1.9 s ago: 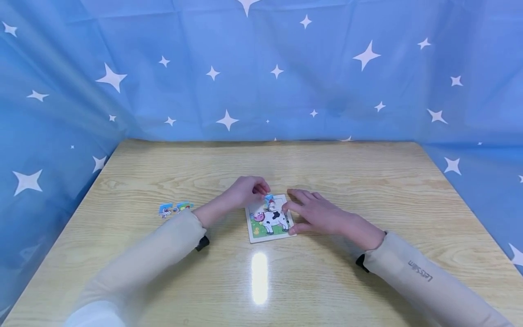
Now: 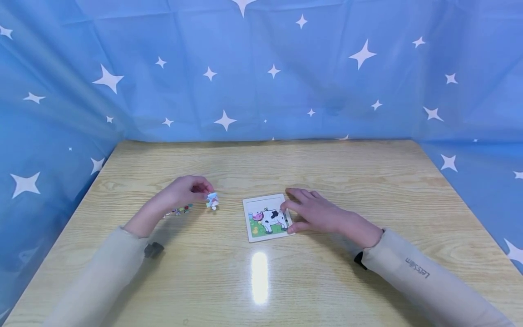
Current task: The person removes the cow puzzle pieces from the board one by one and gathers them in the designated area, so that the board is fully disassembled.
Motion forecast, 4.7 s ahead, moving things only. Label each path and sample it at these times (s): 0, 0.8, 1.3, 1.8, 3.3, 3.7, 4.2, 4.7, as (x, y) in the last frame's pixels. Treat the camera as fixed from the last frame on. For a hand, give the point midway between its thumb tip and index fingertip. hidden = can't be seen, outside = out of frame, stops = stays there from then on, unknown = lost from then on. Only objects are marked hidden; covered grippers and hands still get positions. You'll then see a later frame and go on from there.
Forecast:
blue windmill puzzle piece: (212, 201) (202, 202) (201, 202) (201, 203) hidden (201, 202) stops
left hand: (216, 196) (205, 198) (204, 198) (204, 196) (244, 212) (253, 214) (259, 218) (262, 219)

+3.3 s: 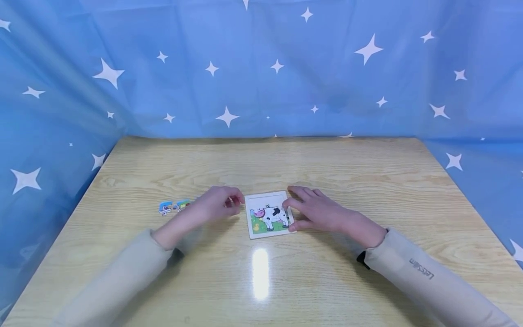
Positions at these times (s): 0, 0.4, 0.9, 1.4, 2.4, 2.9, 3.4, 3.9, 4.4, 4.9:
pink cow head puzzle piece: (258, 213) (258, 213) (258, 213) (258, 213) (259, 213) (259, 214) (259, 213) (256, 215) (257, 214) (242, 209)
left hand: (246, 209) (255, 212) (261, 215) (264, 217) (265, 215) (267, 214) (266, 216) (268, 225) (269, 227) (257, 212)

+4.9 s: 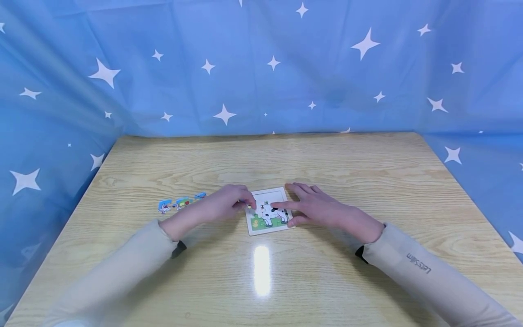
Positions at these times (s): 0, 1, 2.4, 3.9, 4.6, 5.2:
pink cow head puzzle piece: (241, 206) (218, 212) (177, 220) (162, 222) stops
left hand: (256, 209) (228, 217) (187, 225) (163, 220) (178, 217) (206, 210)

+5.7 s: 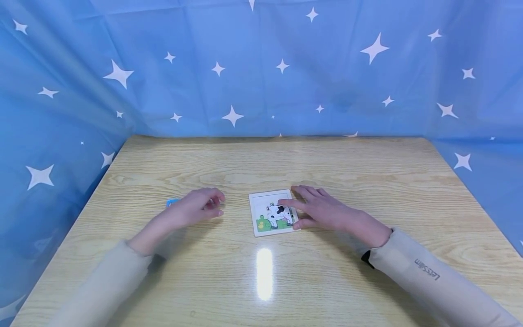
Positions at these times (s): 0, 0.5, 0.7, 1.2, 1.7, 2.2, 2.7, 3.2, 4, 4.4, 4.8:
left hand: (229, 209) (243, 207) (249, 207) (261, 208) (271, 210) (277, 211) (279, 213) (279, 213) (279, 208) (278, 206) (273, 206)

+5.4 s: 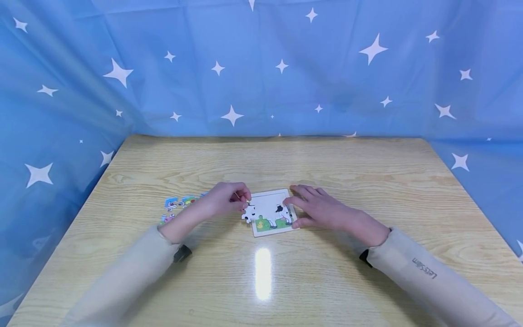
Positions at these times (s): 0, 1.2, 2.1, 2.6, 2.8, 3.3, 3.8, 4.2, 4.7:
white spotted cow torso puzzle piece: (249, 213) (215, 219) (194, 220) (187, 219) (187, 218) (188, 218) stops
left hand: (252, 205) (220, 213) (199, 212) (192, 212) (191, 211) (193, 210) (193, 209) (202, 209) (222, 209)

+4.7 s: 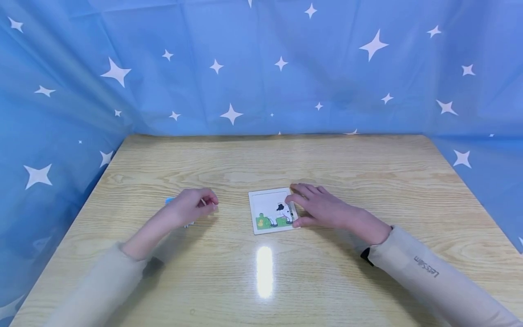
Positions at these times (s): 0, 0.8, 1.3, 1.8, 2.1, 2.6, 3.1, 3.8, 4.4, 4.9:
left hand: (223, 209) (254, 209) (269, 209) (279, 211) (283, 212) (287, 210) (288, 211) (288, 211) (291, 206) (290, 206)

